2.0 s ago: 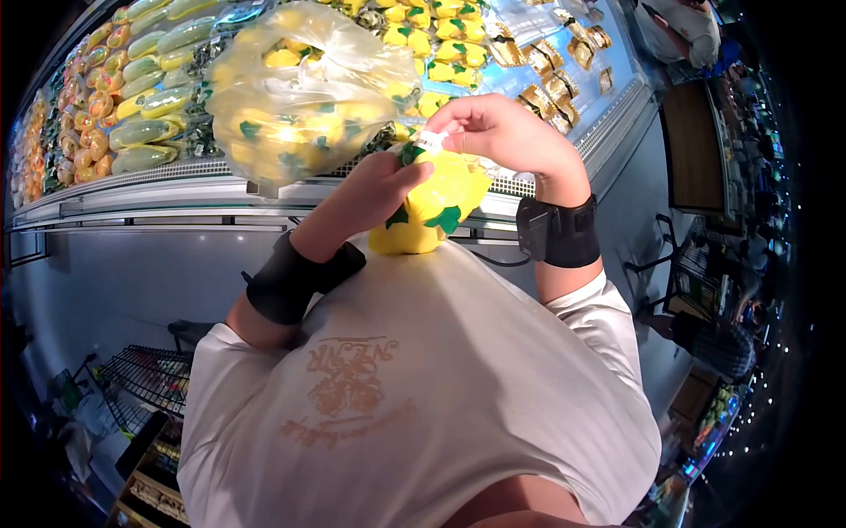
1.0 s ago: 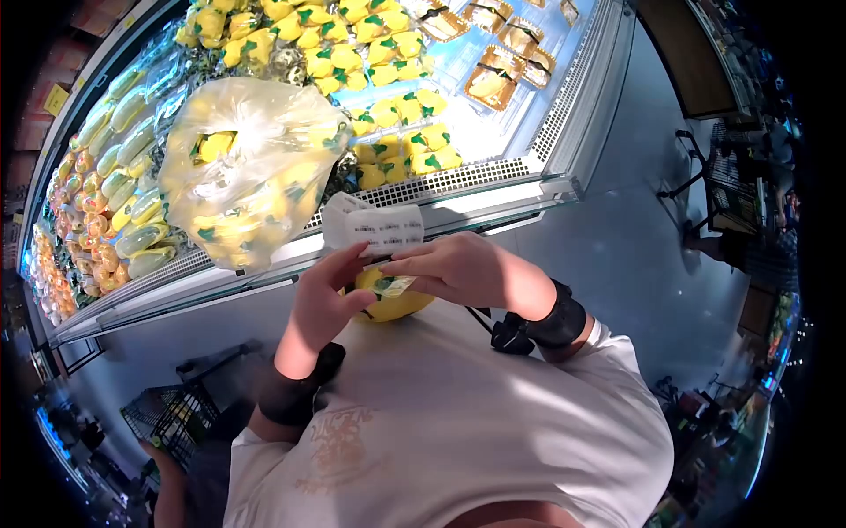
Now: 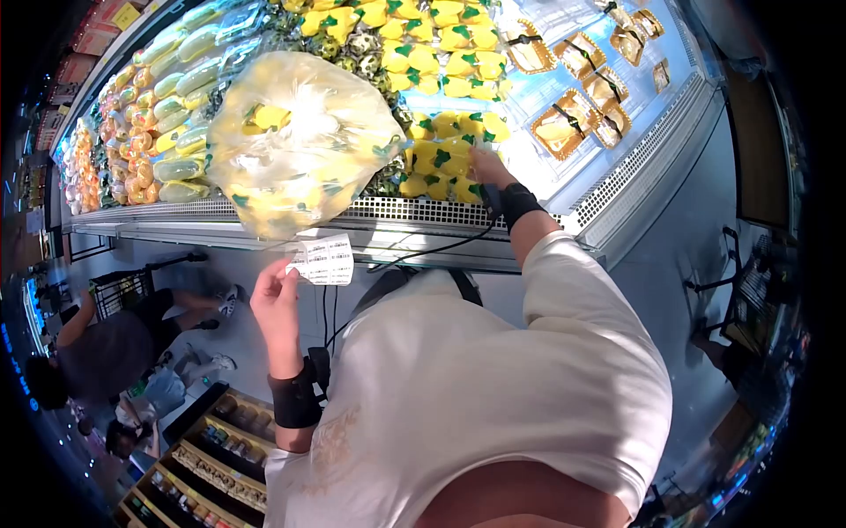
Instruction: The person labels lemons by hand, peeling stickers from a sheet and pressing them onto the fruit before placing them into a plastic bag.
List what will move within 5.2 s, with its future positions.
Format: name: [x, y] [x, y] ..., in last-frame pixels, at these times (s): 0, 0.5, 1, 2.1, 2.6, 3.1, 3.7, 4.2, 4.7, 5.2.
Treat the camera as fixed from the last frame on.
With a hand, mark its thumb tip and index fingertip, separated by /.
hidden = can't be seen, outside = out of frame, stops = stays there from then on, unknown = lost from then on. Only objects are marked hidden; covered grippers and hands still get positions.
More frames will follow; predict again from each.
yellow wrapped lemon pack with green leaf print: [459, 174] [447, 176] [437, 178] [450, 175] stops
yellow wrapped lemon pack with green leaf print: hidden hidden hidden hidden hidden hidden hidden hidden [269, 92] [239, 109]
white sheet of barcode stickers: [321, 259] [287, 240] [272, 222] [294, 234] [264, 274] [263, 277] [273, 279] [273, 285] [263, 280] [285, 281]
left hand: [293, 266]/[288, 255] [248, 247]/[245, 239] [230, 211]/[226, 203] [273, 225]/[266, 201] [237, 257]/[242, 250] [239, 261]/[244, 254] [248, 256]/[255, 250] [250, 264]/[259, 253] [239, 266]/[245, 252] [261, 261]/[272, 251]
right hand: [466, 149]/[467, 152] [459, 159]/[464, 171] [453, 184]/[456, 176] [338, 146]/[334, 142] [270, 128]/[276, 125] [244, 144]/[246, 126] [264, 132]/[260, 131] [257, 133]/[259, 130] [264, 85]/[271, 78] [230, 97]/[236, 86]

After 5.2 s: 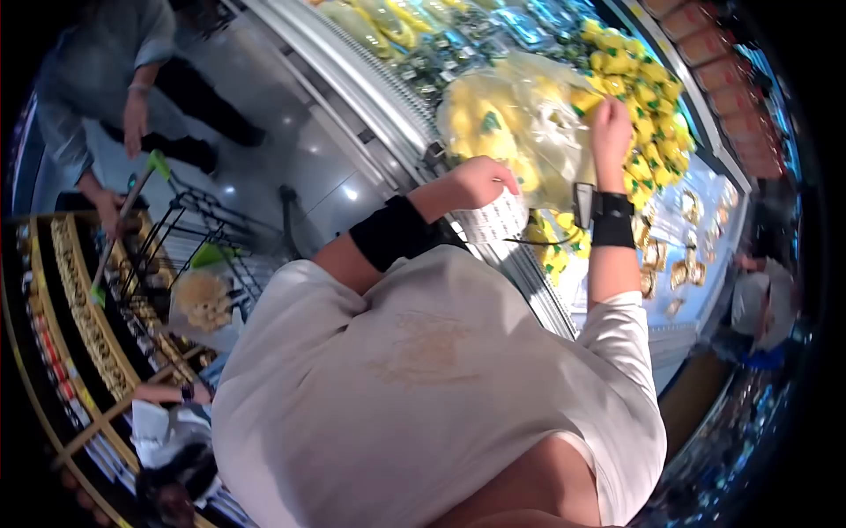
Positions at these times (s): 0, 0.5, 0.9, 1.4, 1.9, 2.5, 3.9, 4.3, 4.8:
yellow wrapped lemon pack with green leaf print: [590, 102] [579, 71] [659, 118] [565, 149] [548, 180] [567, 292] [573, 270] [570, 234] [551, 204]
white sheet of barcode stickers: [494, 215] [494, 195] [507, 147] [617, 144] [620, 197] [599, 301] hidden hidden hidden
left hand: [498, 183]/[513, 188] [491, 177]/[502, 179] [496, 136]/[510, 133] [567, 203]/[575, 152] [538, 189]/[557, 162] [555, 319]/[578, 276] [561, 300]/[574, 278] [592, 224]/[612, 204] [571, 211]/[588, 183]
right hand: [606, 98]/[605, 94] [607, 50]/[607, 61] [714, 129]/[702, 124] [642, 190]/[624, 179] [636, 244]/[663, 231] [609, 332]/[601, 316] [530, 343]/[525, 347] [493, 320]/[497, 323] [496, 293]/[489, 292]

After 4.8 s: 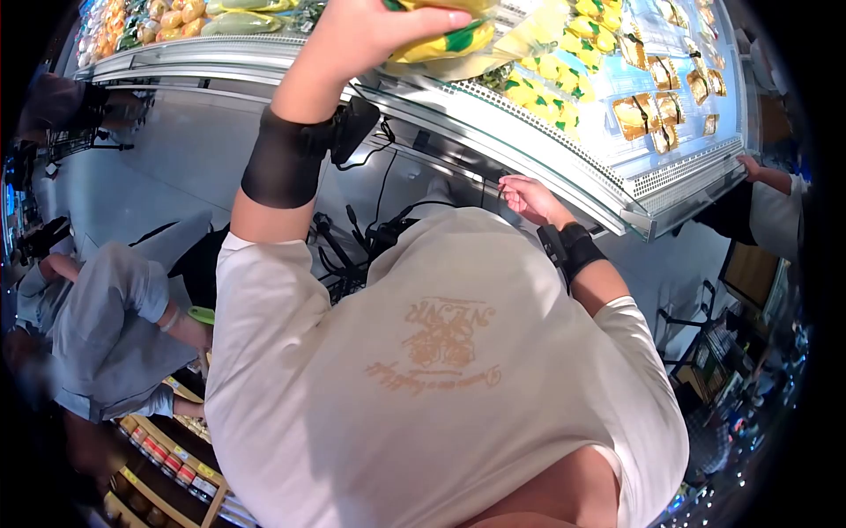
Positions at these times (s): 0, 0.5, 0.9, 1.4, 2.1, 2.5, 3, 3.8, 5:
yellow wrapped lemon pack with green leaf print: [439, 29] [301, 14] [246, 26] outside outside [258, 2] [241, 22] [204, 37] [195, 33]
white sheet of barcode stickers: hidden outside outside outside outside outside outside [277, 15] [258, 9]
left hand: [467, 19]/outside [304, 14]/outside [258, 27]/[256, 18] outside [283, 10]/outside [262, 10]/outside [247, 50]/[254, 3] [205, 71]/[245, 8] [159, 57]/[233, 6]
right hand: [508, 176]/[501, 178] [457, 196]/[459, 197] [406, 164]/[403, 147] [332, 133]/[340, 125] [335, 164]/[335, 160] [366, 132]/[368, 129] [337, 2]/outside outside outside

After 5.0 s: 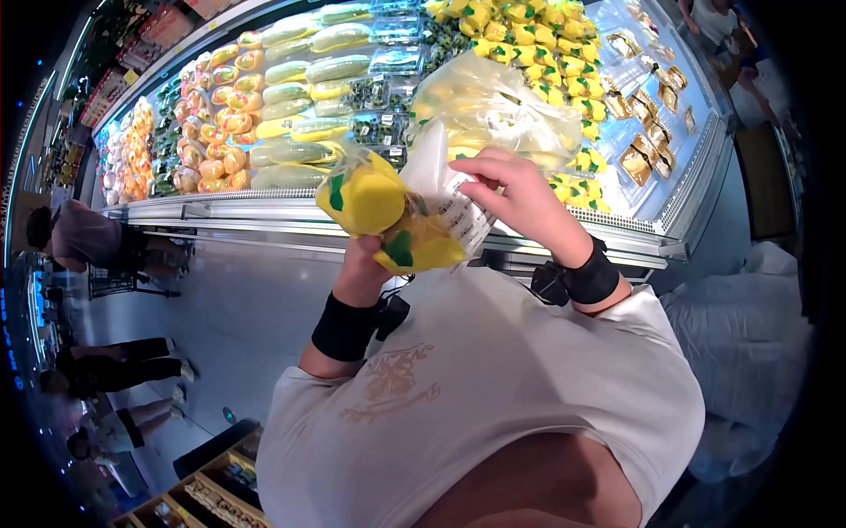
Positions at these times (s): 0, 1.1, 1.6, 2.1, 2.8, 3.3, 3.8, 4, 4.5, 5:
yellow wrapped lemon pack with green leaf print: [386, 214] [372, 209] [397, 219] [428, 214] [371, 217] [285, 246] [297, 222] [330, 222] [350, 237] [338, 237]
white sheet of barcode stickers: [447, 198] [447, 209] [467, 213] [501, 220] [443, 215] [347, 241] [316, 189] [289, 281] [288, 268] [286, 250]
small white barcode sticker: hidden hidden hidden hidden hidden hidden [394, 152] [334, 207] [318, 256] [328, 239]
left hand: [369, 237]/[400, 187] [330, 209]/[376, 175] [359, 221]/[405, 183] [383, 217]/[432, 178] [416, 235]/[360, 186] [288, 291]/[278, 230] [315, 232]/[310, 214] [353, 241]/[338, 219] [365, 252]/[332, 221] [356, 246]/[314, 216]
right hand: [468, 185]/[459, 166] [469, 193]/[456, 162] [487, 197]/[474, 167] [513, 199]/[503, 181] [457, 196]/[453, 170] [372, 207]/[370, 200] [401, 153]/[403, 135] [345, 204]/[323, 159] [322, 246]/[302, 218] [333, 245]/[312, 210]

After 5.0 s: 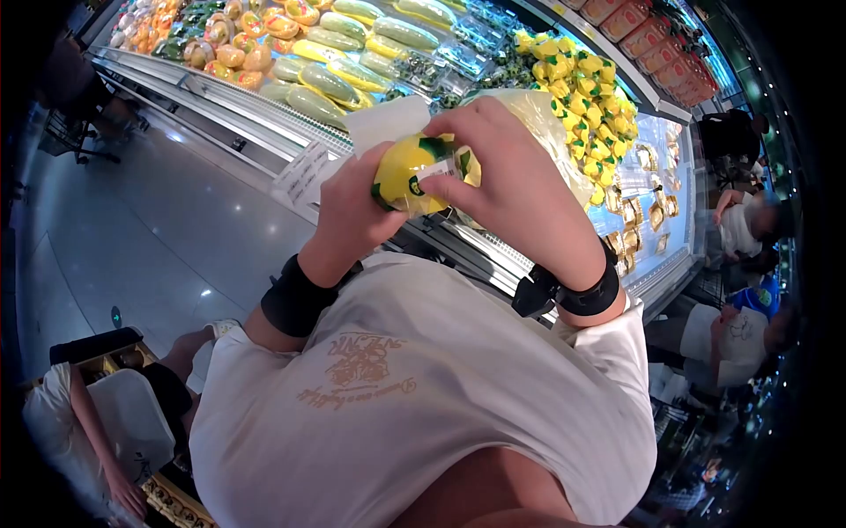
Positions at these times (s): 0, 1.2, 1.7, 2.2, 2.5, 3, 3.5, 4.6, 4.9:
yellow wrapped lemon pack with green leaf print: [423, 176] [418, 201] [402, 224] [420, 245] [585, 261] [596, 263] [557, 243] [558, 239] [564, 246]
white sheet of barcode stickers: [337, 158] [362, 153] [402, 191] [431, 219] [444, 233] [506, 248] [523, 252] [517, 249] [528, 246]
small white barcode sticker: [436, 170] [427, 198] [553, 236] [621, 262] [646, 272] hidden hidden hidden hidden
left hand: [410, 195]/[398, 142] [417, 219]/[414, 168] [415, 245]/[427, 217] [422, 239]/[430, 234] [451, 203]/[447, 217] [508, 234]/[510, 233] [526, 239]/[521, 238] [516, 233]/[512, 229] [525, 231]/[528, 224]
right hand: [438, 179]/[440, 134] [446, 191]/[432, 167] [471, 210]/[477, 206] [496, 250]/[504, 252] [633, 278]/[624, 291] [621, 271]/[616, 276] [583, 249]/[578, 252] [587, 237]/[590, 239] [600, 235]/[596, 228]

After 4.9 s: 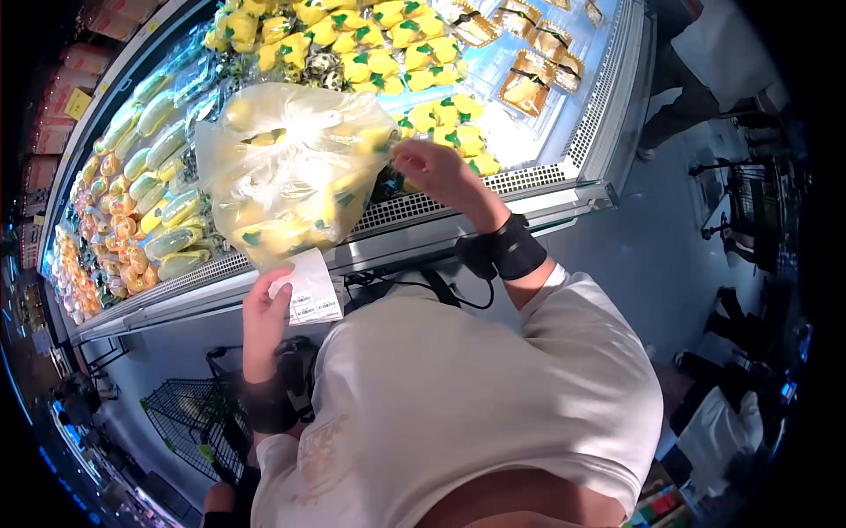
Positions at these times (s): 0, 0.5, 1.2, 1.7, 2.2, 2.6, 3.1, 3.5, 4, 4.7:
yellow wrapped lemon pack with green leaf print: hidden hidden hidden hidden hidden hidden [233, 92] [218, 367] [190, 394] [185, 389]
white sheet of barcode stickers: [311, 289] [256, 309] [219, 352] [227, 351] [228, 343] [228, 341] [227, 339] [180, 334] [209, 383] [171, 370]
left hand: [289, 285]/[291, 269] [243, 312]/[244, 294] [205, 353]/[203, 339] [209, 354]/[205, 338] [208, 344]/[207, 329] [207, 340]/[204, 325] [208, 335]/[209, 324] [174, 357]/[174, 309] [194, 398]/[182, 353] [174, 405]/[172, 357]
right hand: [401, 159]/[397, 149] [268, 259]/[262, 247] [249, 197]/[255, 193] [265, 203]/[269, 205] [260, 199]/[272, 190] [257, 199]/[269, 181] [231, 74]/[261, 43] [225, 367]/[182, 321] [177, 393]/[151, 353] [188, 381]/[166, 375]

